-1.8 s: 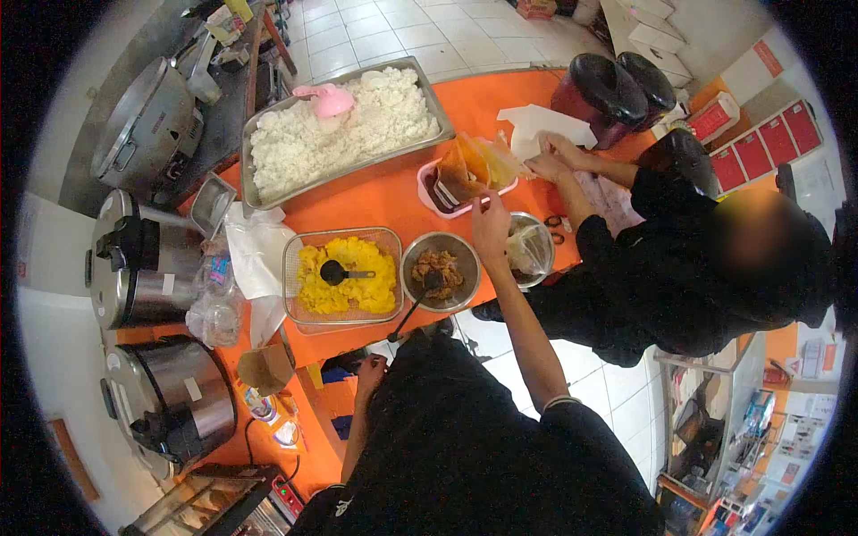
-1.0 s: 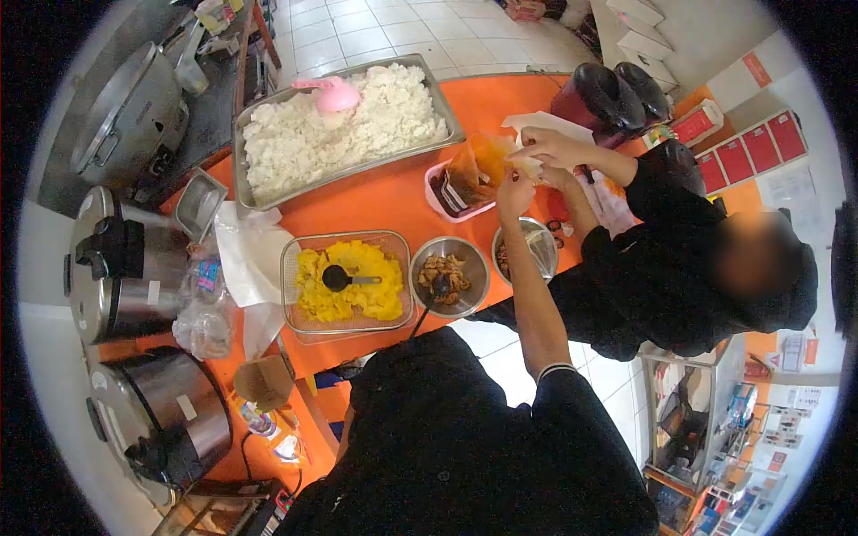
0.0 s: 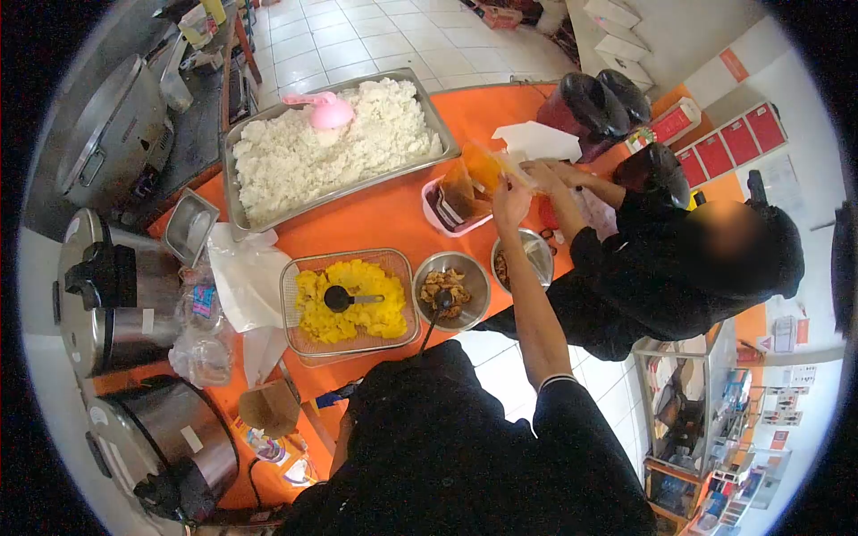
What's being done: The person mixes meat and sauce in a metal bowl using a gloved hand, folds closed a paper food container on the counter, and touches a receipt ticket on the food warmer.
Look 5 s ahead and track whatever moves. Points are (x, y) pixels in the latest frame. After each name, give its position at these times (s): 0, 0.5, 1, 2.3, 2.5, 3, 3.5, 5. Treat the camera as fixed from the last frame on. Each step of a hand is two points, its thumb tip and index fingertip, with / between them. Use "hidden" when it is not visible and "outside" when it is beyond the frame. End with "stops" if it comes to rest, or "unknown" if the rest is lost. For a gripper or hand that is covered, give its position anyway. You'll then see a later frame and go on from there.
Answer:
orange sauce pouch: (483, 169) (512, 140) (531, 154) (521, 309) (515, 306) (505, 312) (499, 314) (496, 311)
long black measuring spoon: (440, 310) (440, 310) (440, 310) (439, 287) (445, 287) (453, 288) stops
left hand: (356, 407)/(357, 408) (356, 402)/(356, 403) (340, 396)/(335, 395) (416, 317)/(417, 333) (417, 314)/(417, 326) (422, 313)/(422, 321) stops
right hand: (501, 174)/(506, 176) (546, 138)/(543, 142) (570, 153)/(564, 156) (558, 291)/(554, 289) (546, 288)/(544, 288) (527, 287)/(529, 289) (519, 283)/(521, 286) (504, 276)/(510, 274)

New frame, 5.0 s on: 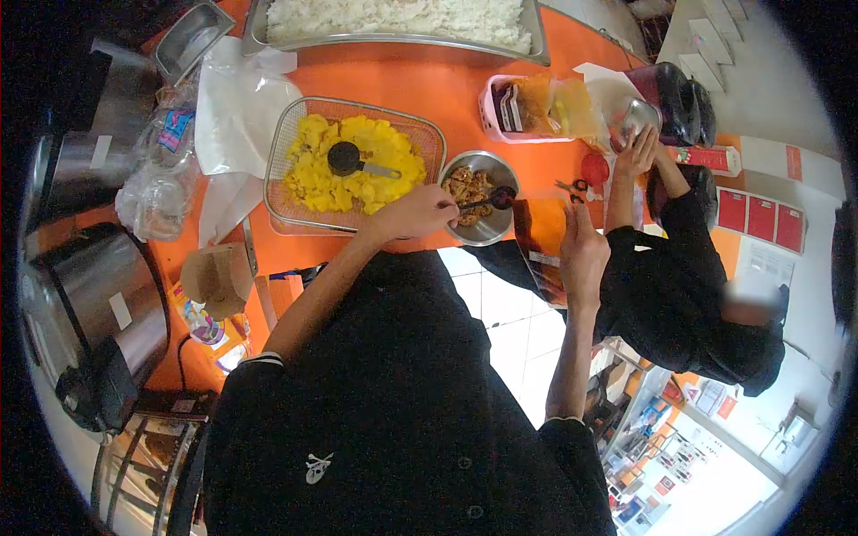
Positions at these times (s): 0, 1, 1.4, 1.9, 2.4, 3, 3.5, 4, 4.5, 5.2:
left hand: (458, 213)/(448, 225) (453, 210)/(446, 221) (453, 210)/(446, 220) (455, 210)/(449, 222) (455, 211)/(449, 225) (438, 205)/(430, 205) (441, 205)/(440, 191) (445, 203)/(447, 190) (445, 200)/(445, 185) (451, 213)/(447, 209)
right hand: (568, 211)/(573, 213) (570, 212)/(574, 210) (572, 214)/(574, 217) (572, 231)/(570, 229) (577, 248)/(577, 242) (580, 254)/(577, 249) (583, 258)/(579, 252) (584, 264)/(582, 257) (586, 261)/(582, 255) (566, 219)/(567, 219)

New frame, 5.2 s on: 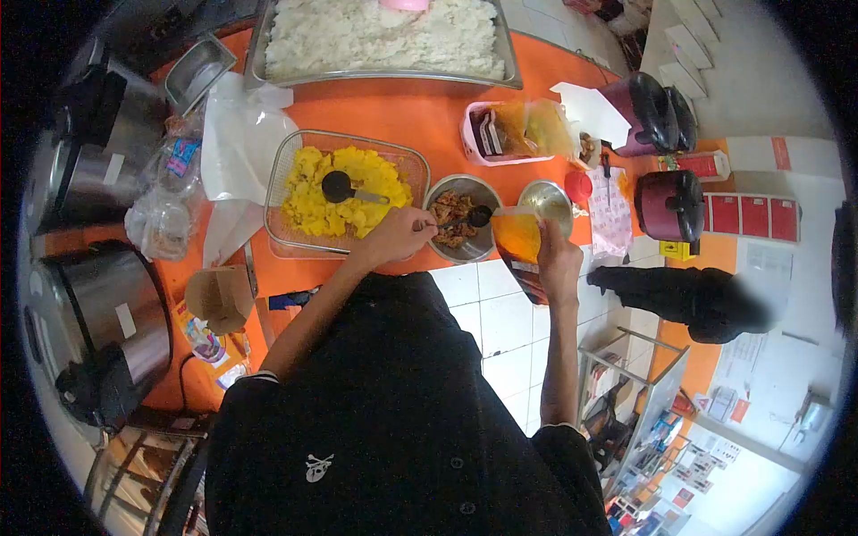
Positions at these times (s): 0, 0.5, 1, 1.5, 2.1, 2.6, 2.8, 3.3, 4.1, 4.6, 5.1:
orange sauce pouch: (520, 249) (520, 247) (520, 246) (522, 247) (518, 248) (517, 248) (516, 250) (526, 256) (534, 244) (538, 244) (544, 238)
left hand: (435, 231)/(432, 229) (437, 231)/(434, 228) (435, 231)/(433, 229) (435, 232)/(432, 230) (434, 232)/(431, 230) (433, 235)/(430, 233) (431, 233)/(430, 231) (436, 232)/(434, 229) (422, 226)/(417, 220) (422, 228)/(417, 219) (423, 226)/(423, 215)
right hand: (543, 228)/(544, 228) (537, 219)/(538, 222) (538, 218)/(539, 218) (537, 219)/(539, 214) (536, 218)/(538, 220) (534, 219)/(537, 222) (536, 222)/(536, 222) (553, 252)/(552, 247) (568, 240)/(568, 236) (574, 241)/(573, 238) (576, 238)/(574, 234)

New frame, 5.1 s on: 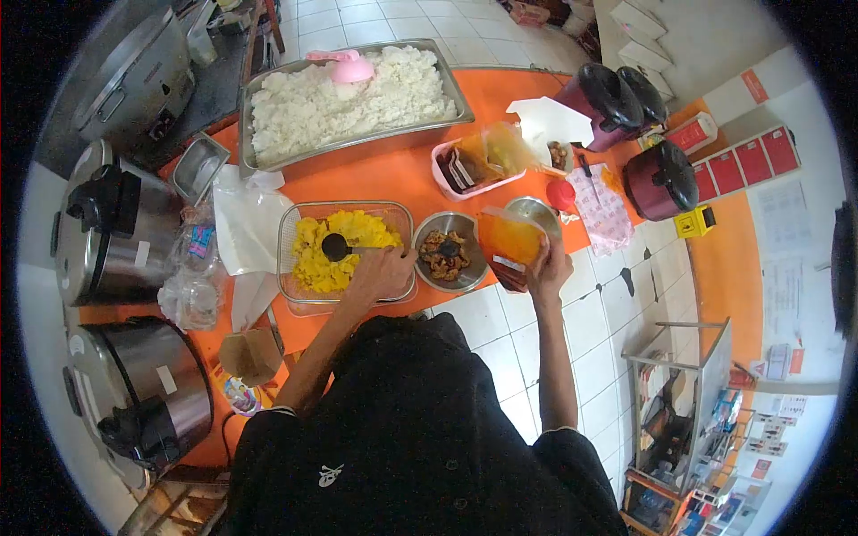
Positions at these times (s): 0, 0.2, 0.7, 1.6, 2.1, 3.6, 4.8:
orange sauce pouch: (511, 245) (516, 245) (515, 237) (513, 213) (517, 140) (510, 129) (493, 144)
long black measuring spoon: (437, 252) (440, 249) (435, 247) (435, 246) (433, 249) (441, 245) (455, 236)
left hand: (409, 263)/(407, 255) (411, 263)/(407, 256) (411, 261)/(404, 261) (410, 259)/(407, 250) (407, 258)/(403, 255) (429, 263)/(423, 258) (462, 163)/(452, 169)
right hand: (540, 236)/(539, 233) (543, 238)/(544, 235) (550, 237)/(554, 225) (546, 205)/(541, 205) (548, 139)/(548, 135) (534, 136)/(529, 138) (513, 153)/(516, 145)

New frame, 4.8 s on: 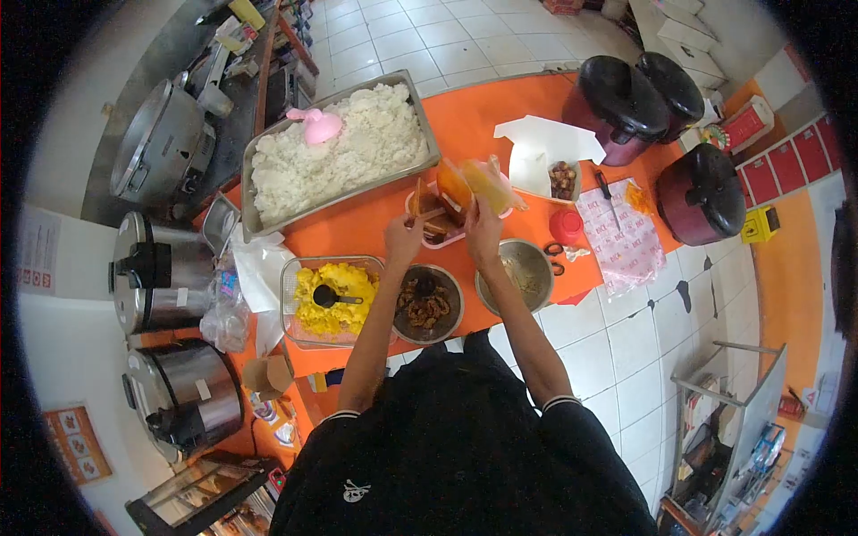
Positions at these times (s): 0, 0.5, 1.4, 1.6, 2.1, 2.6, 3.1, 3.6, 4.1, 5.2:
long black measuring spoon: (417, 293) (415, 291) (395, 297) (395, 297) (409, 293) (407, 312) (406, 310) (397, 329) (418, 302) (405, 321)
left hand: (421, 217)/(416, 221) (415, 221)/(412, 224) (406, 224)/(405, 229) (393, 235)/(393, 237) (365, 325)/(368, 329) (407, 333)/(412, 326) stops
right hand: (473, 201)/(477, 190) (404, 318)/(403, 308) (454, 199)/(460, 197) (432, 262)/(436, 249) (411, 324)/(407, 314) (432, 324)/(428, 319) (441, 331)/(430, 321) (427, 342)/(424, 338) (452, 312)/(448, 306) (432, 348)/(421, 340)

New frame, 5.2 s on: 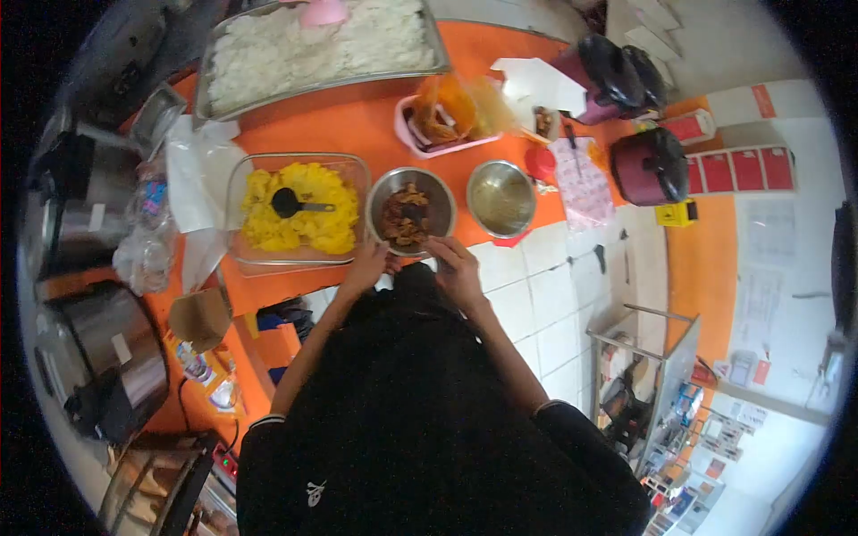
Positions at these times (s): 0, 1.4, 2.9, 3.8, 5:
long black measuring spoon: (417, 221) (410, 223) hidden hidden (418, 191)
clear plastic glove: hidden hidden (195, 380) (163, 411) (364, 220)
left hand: (385, 242)/(391, 244) (391, 240)/(395, 242) (191, 377)/(190, 376) (160, 442)/(156, 434) (439, 262)/(422, 249)
right hand: (437, 257)/(429, 246) (432, 242)/(419, 230) (224, 388)/(205, 395) (218, 377)/(197, 370) (426, 248)/(419, 251)

